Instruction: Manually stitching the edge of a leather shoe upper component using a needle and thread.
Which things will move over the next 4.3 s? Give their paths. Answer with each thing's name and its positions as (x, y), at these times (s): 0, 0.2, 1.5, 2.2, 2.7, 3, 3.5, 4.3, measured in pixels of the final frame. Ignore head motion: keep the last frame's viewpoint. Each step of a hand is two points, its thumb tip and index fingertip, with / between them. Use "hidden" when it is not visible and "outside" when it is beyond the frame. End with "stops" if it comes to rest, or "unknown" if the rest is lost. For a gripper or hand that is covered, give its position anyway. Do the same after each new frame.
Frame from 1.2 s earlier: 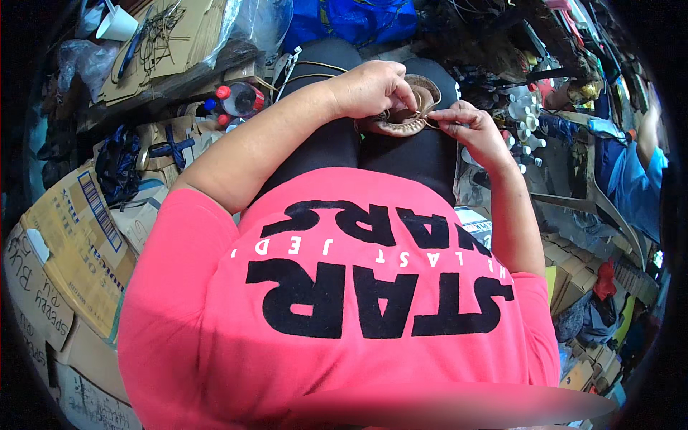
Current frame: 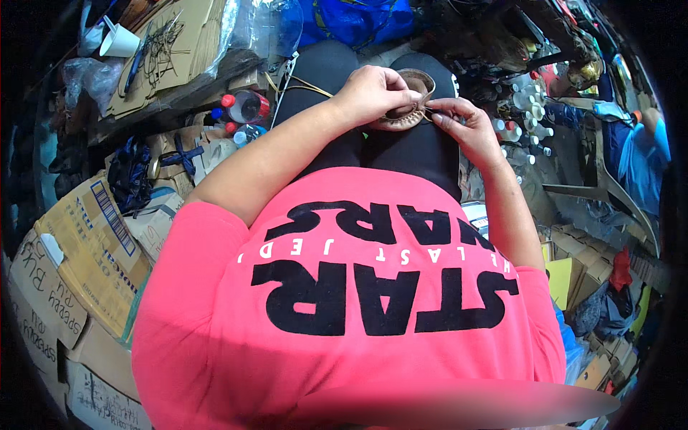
tan stitching thread: (424, 111) (422, 108) (418, 106) (437, 105) (422, 101) (422, 103) (431, 104) (411, 96)
left hand: (410, 99)/(405, 100) (409, 99)/(403, 98) (389, 100)/(388, 97) (407, 107)/(403, 103) (396, 105)/(400, 101) (320, 85)/(323, 83) (393, 98)/(382, 100) (321, 63)/(333, 41)
right hand: (436, 119)/(431, 106) (436, 119)/(429, 105) (441, 113)/(444, 112) (466, 91)/(466, 89) (438, 108)/(434, 103) (481, 117)/(480, 116) (467, 86)/(455, 93) (488, 138)/(488, 116)

